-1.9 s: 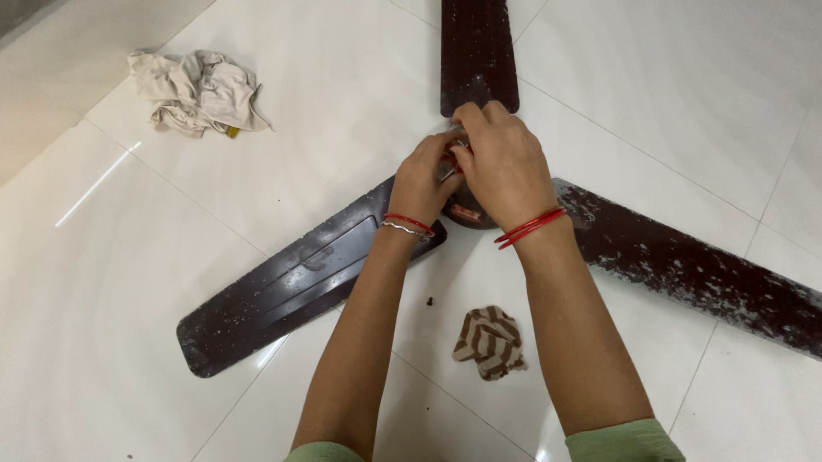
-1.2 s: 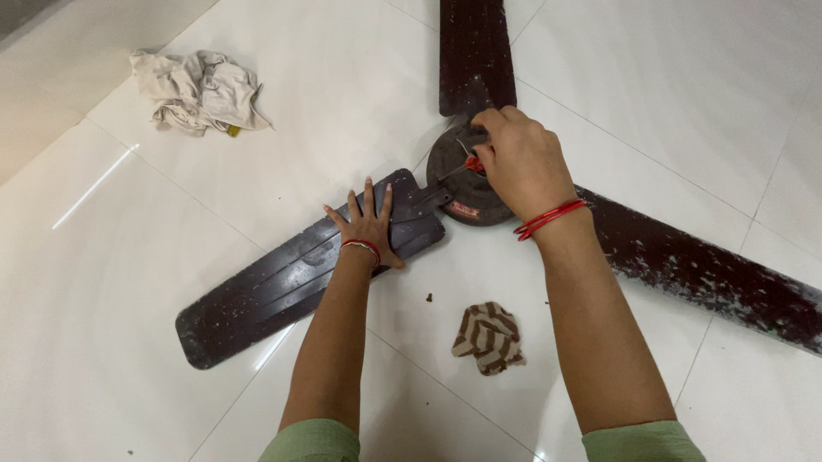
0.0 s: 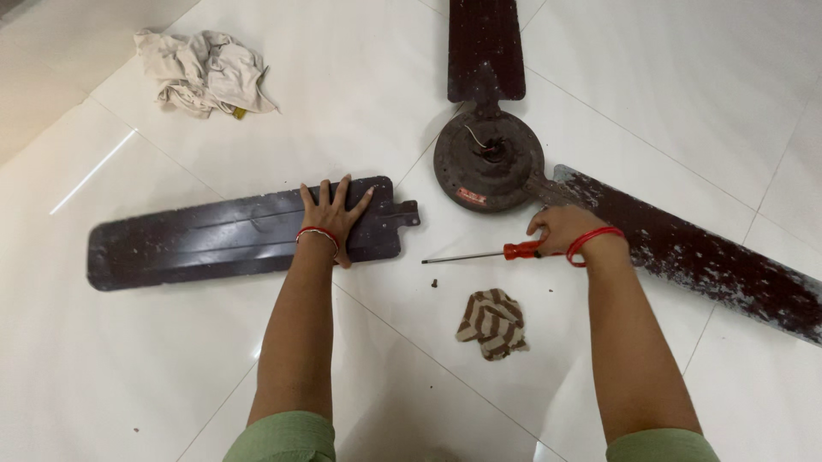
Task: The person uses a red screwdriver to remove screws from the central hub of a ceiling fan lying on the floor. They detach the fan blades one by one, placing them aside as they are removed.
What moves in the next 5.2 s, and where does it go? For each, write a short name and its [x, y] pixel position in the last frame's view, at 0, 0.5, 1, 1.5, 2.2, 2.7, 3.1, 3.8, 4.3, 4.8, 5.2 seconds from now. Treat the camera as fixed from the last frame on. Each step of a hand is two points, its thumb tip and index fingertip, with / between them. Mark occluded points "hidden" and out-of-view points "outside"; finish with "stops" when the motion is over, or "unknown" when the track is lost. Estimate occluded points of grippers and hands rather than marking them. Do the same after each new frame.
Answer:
red-handled screwdriver: [503, 253] [483, 270] stops
dark brown fan blade: [247, 236] [234, 190] [235, 116] [244, 121] [248, 119] [243, 119] [309, 134] [334, 164] [331, 156] stops
ceiling fan with round motor hub: [488, 160] [488, 160] [488, 160] [488, 160] [488, 160] [488, 160] [488, 160] [488, 160] [488, 160] [488, 160] [477, 147]
small dark screw: hidden hidden hidden hidden hidden [431, 278] [430, 274] [430, 265] [430, 277] [430, 290] [428, 297]
left hand: [342, 274]/[372, 191] [319, 269]/[382, 204] [353, 264]/[431, 227] [384, 243]/[420, 217] [372, 250]/[416, 223] [354, 244]/[399, 214] [345, 232]/[411, 230] [355, 223]/[342, 194] [368, 227]/[345, 201] [417, 186]/[397, 178] [427, 160]/[420, 185]
right hand: [537, 255]/[532, 233] [463, 267]/[472, 242] [438, 238]/[428, 238] [430, 256]/[424, 243] [424, 257]/[422, 249] [432, 277]/[431, 268] [428, 247]/[424, 227] [375, 263]/[373, 247] [426, 265]/[416, 258] [431, 269]/[431, 264] [468, 176]/[505, 146]

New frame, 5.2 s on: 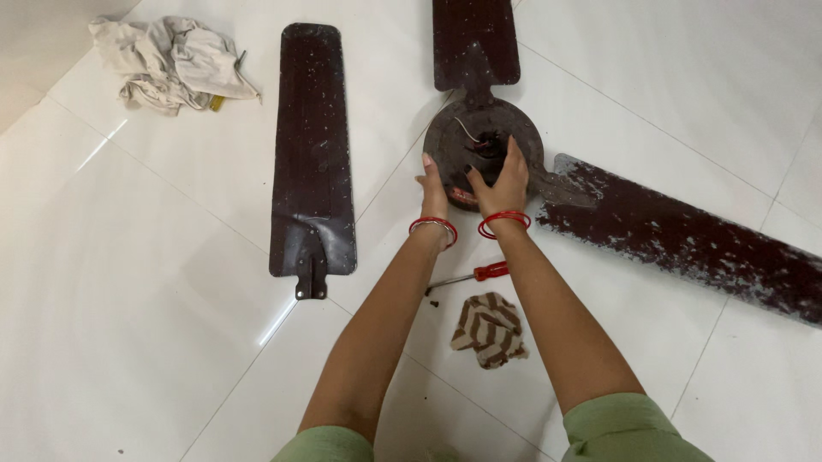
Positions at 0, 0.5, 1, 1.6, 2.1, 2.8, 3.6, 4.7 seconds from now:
red-handled screwdriver: [480, 273] [480, 273] [480, 273] [482, 287] [484, 288] [484, 196] [482, 182] [482, 184]
dark brown fan blade: [474, 36] [343, 66] [248, 202] [246, 219] [242, 228] stops
ceiling fan with round motor hub: [483, 151] [478, 168] [484, 200] [493, 233] stops
left hand: [426, 155]/[418, 178] [457, 192]/[410, 192] [439, 213]/[411, 177] [436, 213]/[408, 174] [452, 239]/[452, 216] [463, 208]/[476, 174] [468, 199]/[472, 166] [466, 200]/[470, 169]
right hand: [470, 171]/[512, 137] [480, 160]/[490, 157] [483, 197]/[486, 189] [518, 297]/[514, 278] [520, 289]/[515, 274] [489, 181]/[501, 149] [472, 174]/[501, 146] [470, 181]/[493, 147]

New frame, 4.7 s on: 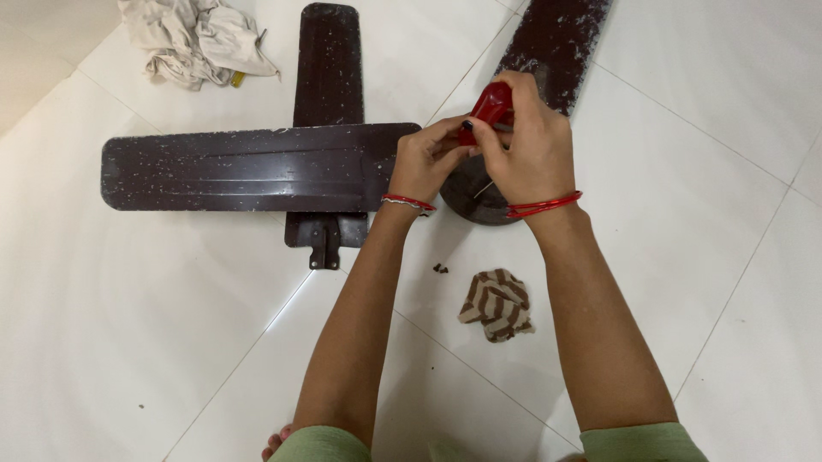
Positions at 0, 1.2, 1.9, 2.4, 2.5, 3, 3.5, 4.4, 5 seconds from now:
red-handled screwdriver: [483, 118] [485, 117] [505, 107] [509, 106] [509, 103] [477, 122] [451, 99] [452, 111] [452, 129]
left hand: [469, 148]/[474, 117] [466, 147]/[474, 123] [405, 217]/[418, 144] [401, 197]/[422, 145] [406, 203]/[424, 151] [480, 185]/[457, 106] [469, 127]/[449, 77] [459, 122]/[449, 80] [465, 149]/[469, 132]
right hand: [473, 118]/[495, 81] [466, 114]/[503, 83] [487, 108]/[514, 72] [501, 94]/[500, 95] [501, 86]/[493, 97] [494, 127]/[449, 100] [452, 113]/[470, 72] [452, 122]/[435, 59] [459, 109]/[433, 76]

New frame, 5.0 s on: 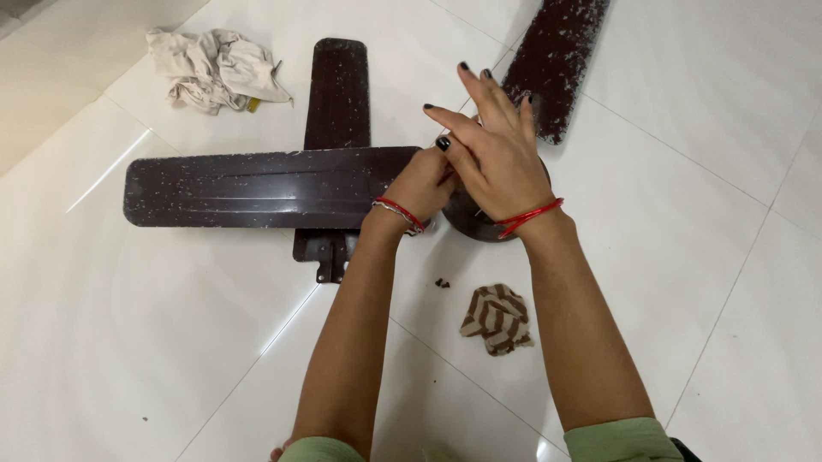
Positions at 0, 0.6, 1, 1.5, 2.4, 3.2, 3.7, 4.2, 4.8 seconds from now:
red-handled screwdriver: [448, 159] [467, 156] [467, 145] [460, 142] [466, 144] [465, 147] [385, 118] [396, 117] [433, 121]
left hand: [461, 177]/[465, 161] [472, 169]/[472, 144] [463, 172]/[455, 152] [457, 168]/[454, 119] [456, 172]/[458, 154] [470, 168]/[464, 127] [409, 116]/[394, 98] [419, 114]/[409, 96] [462, 127]/[441, 86]
right hand: [454, 142]/[431, 113] [445, 146]/[448, 77] [444, 139]/[491, 77] [456, 131]/[448, 87] [441, 137]/[449, 83] [450, 144]/[468, 83] [448, 185]/[438, 171] [446, 261]/[439, 257] [451, 164]/[452, 133]

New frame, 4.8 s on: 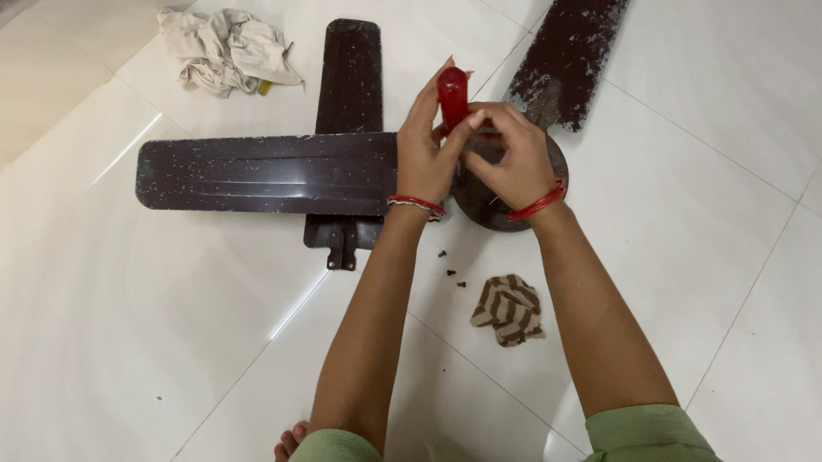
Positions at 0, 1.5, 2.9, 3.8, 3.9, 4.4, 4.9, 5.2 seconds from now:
red-handled screwdriver: [452, 105] [503, 116] [518, 116] [524, 111] [524, 110] [524, 111] [525, 111] [504, 106]
left hand: [483, 112]/[462, 67] [517, 130]/[517, 85] [512, 127]/[521, 87] [512, 122]/[525, 83] [512, 120]/[524, 83] [515, 124]/[525, 85] [516, 122]/[527, 83] [501, 122]/[506, 76]
right hand: [470, 151]/[472, 119] [489, 133]/[496, 116] [492, 126]/[512, 109] [494, 121]/[518, 100] [492, 120]/[515, 102] [493, 120]/[517, 98] [494, 120]/[519, 96] [480, 123]/[504, 98]

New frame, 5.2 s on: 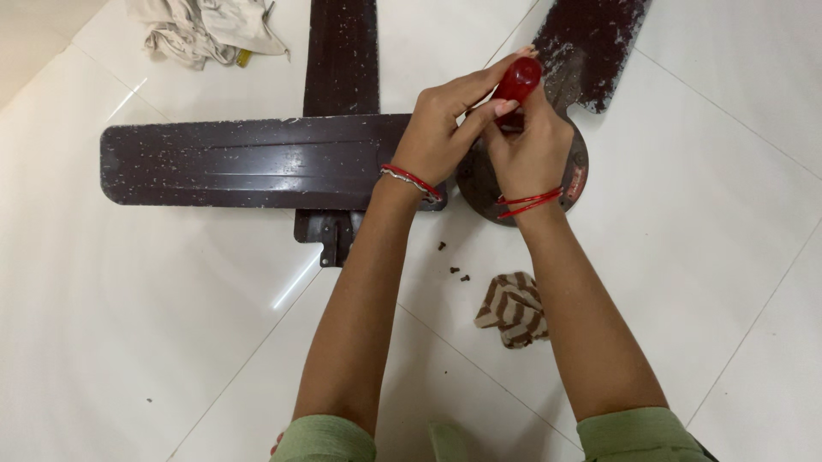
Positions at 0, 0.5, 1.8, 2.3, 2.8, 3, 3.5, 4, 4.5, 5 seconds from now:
red-handled screwdriver: [512, 90] [501, 95] [502, 126] [487, 106] [488, 128] [490, 114] [479, 134] [487, 133] [477, 132] [484, 136]
dark brown fan blade: [271, 162] [283, 195] [291, 225] stops
left hand: [508, 107]/[515, 57] [444, 237]/[430, 130] [492, 136]/[485, 94] [474, 130]/[478, 103] [501, 147]/[509, 118] [497, 137]/[488, 111] [491, 148]/[485, 103] [478, 141]/[485, 112] [489, 153]/[479, 86] [499, 151]/[486, 129]
right hand: [486, 108]/[512, 81] [478, 118]/[482, 101] [506, 91]/[514, 78] [480, 88]/[503, 50] [517, 127]/[485, 119] [480, 99]/[500, 61] [496, 134]/[457, 123] [489, 137]/[469, 116] [492, 131]/[467, 121] [498, 112]/[513, 75]

